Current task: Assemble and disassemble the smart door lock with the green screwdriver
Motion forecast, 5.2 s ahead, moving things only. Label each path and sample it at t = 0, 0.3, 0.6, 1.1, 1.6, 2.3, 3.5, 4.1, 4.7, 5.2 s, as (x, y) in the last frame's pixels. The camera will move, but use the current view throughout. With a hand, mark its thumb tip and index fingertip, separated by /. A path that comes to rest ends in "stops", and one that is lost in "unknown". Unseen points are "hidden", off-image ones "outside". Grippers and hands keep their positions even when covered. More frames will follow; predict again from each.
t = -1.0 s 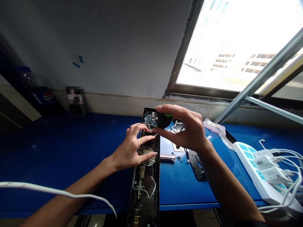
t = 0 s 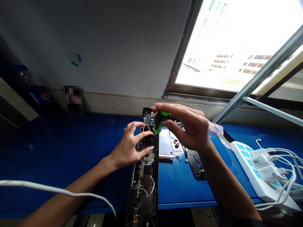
green and black screwdriver: hidden (161, 120) (162, 120) (160, 119) (162, 124) (163, 122) (158, 126) hidden hidden hidden
left hand: (151, 147)/(152, 135) (148, 145)/(152, 134) (148, 144)/(152, 134) (147, 145)/(152, 134) (147, 144)/(152, 134) (148, 145)/(152, 134) (148, 145)/(152, 134) (149, 145)/(152, 134) (150, 146)/(151, 135) (147, 139)/(149, 131)
right hand: (165, 126)/(158, 108) (168, 122)/(158, 104) (169, 120)/(160, 105) (167, 122)/(161, 105) (162, 129)/(160, 109) (162, 130)/(160, 110) (161, 133)/(158, 117) (160, 133)/(157, 115) (156, 129)/(154, 110) (158, 120)/(159, 102)

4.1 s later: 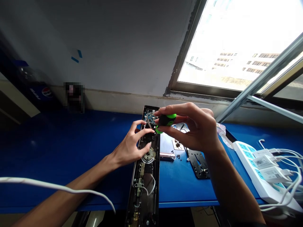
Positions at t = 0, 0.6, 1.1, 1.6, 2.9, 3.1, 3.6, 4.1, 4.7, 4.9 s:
green and black screwdriver: hidden hidden hidden (165, 97) (170, 141) (167, 143) (168, 149) (181, 154) stops
open smart door lock body: (146, 166) (146, 166) (142, 163) (142, 157) (146, 150) (146, 149) stops
small black plastic part: (178, 144) (178, 144) (178, 144) (178, 144) hidden hidden hidden (179, 143) (178, 136) (167, 134)
left hand: (150, 144)/(153, 133) (151, 144)/(153, 133) (148, 137)/(150, 129) (141, 125)/(147, 124) (157, 143)/(156, 128) (159, 143)/(155, 128) (159, 144)/(157, 129) (172, 154)/(170, 153) (170, 151)/(172, 146) (151, 138)/(157, 133)
right hand: (162, 131)/(160, 113) (159, 127)/(157, 107) (161, 118)/(162, 99) (165, 111)/(174, 91) (167, 143)/(162, 139) (162, 144)/(160, 141) (162, 143)/(162, 139) (182, 143)/(178, 142) (178, 138)/(178, 139) (167, 137)/(166, 136)

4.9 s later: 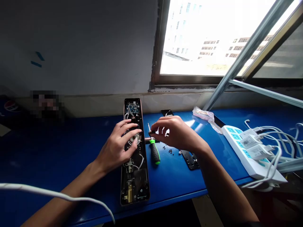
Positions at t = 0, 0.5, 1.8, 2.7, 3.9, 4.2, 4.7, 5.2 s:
green and black screwdriver: (154, 149) (154, 149) (180, 113) (185, 120) (156, 102) (132, 107) (124, 112) (117, 115)
small black plastic part: (151, 132) (129, 137) hidden hidden hidden hidden hidden hidden
left hand: (136, 139)/(143, 132) (122, 137)/(131, 132) (158, 148)/(161, 147) (162, 148)/(162, 152) (141, 146)/(142, 147) (134, 147)/(134, 148) (134, 150)/(132, 151) (121, 136)/(125, 128)
right hand: (152, 136)/(151, 134) (133, 139)/(133, 139) (177, 113)/(183, 104) (177, 117)/(181, 110) (147, 97)/(158, 83) (130, 103)/(138, 89) (124, 114)/(131, 92) (129, 131)/(117, 92)

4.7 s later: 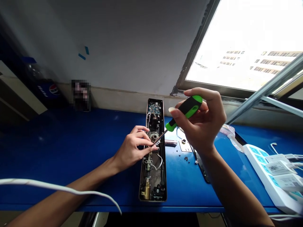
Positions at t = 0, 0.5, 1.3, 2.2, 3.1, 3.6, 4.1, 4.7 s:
green and black screwdriver: (183, 113) (178, 115) (153, 132) (154, 129) (152, 129) (157, 136) (155, 134) (193, 121)
left hand: (157, 149)/(155, 149) (147, 133)/(150, 126) (147, 136)/(149, 128) (148, 135)/(152, 129) (148, 134)/(152, 130) (148, 135)/(152, 133) (147, 136)/(151, 132) (171, 150)/(174, 148)
right hand: (170, 114)/(186, 95) (167, 131)/(180, 95) (153, 142)/(145, 121) (156, 137)/(150, 118) (155, 136)/(141, 120) (148, 144)/(143, 127) (149, 144)/(144, 127) (186, 124)/(191, 108)

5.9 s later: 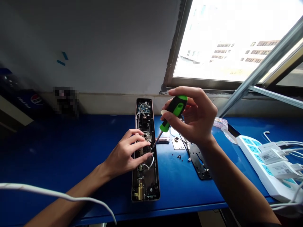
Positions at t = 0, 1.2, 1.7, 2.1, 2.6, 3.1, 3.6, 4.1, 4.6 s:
green and black screwdriver: (172, 114) (169, 121) (169, 127) (159, 128) (157, 124) (159, 127) (156, 124) (161, 129) (156, 126)
left hand: (150, 154)/(152, 146) (151, 154)/(154, 146) (151, 155)/(154, 145) (151, 155)/(153, 145) (149, 155)/(151, 142) (148, 154)/(151, 143) (148, 153)/(151, 143) (147, 153)/(150, 143) (147, 152)/(151, 139)
right hand: (165, 114)/(170, 96) (159, 128)/(166, 105) (160, 134)/(168, 113) (159, 135)/(154, 112) (163, 127)/(155, 112) (163, 128)/(155, 111) (162, 129)/(154, 109) (161, 135)/(157, 114) (164, 127)/(152, 110)

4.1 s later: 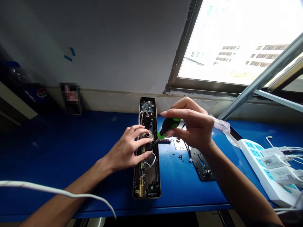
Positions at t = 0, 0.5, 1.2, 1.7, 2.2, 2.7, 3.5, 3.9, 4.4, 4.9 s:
green and black screwdriver: (167, 127) (163, 124) (166, 125) (184, 129) (177, 130) (180, 113) (168, 113) (150, 121) (141, 119) (142, 120)
left hand: (149, 151)/(153, 141) (150, 150)/(153, 137) (152, 150)/(154, 139) (168, 165)/(170, 149) (168, 164)/(170, 151) (153, 156)/(156, 149) (149, 149)/(150, 147) (145, 155)/(145, 145) (138, 145)/(142, 142) (135, 142)/(140, 142)
right hand: (166, 133)/(164, 112) (170, 125)/(160, 108) (161, 138)/(156, 115) (180, 134)/(171, 122) (174, 134)/(164, 124) (170, 119)/(179, 97) (162, 128)/(170, 90) (149, 135)/(152, 105) (148, 127)/(138, 101) (150, 120)/(140, 102)

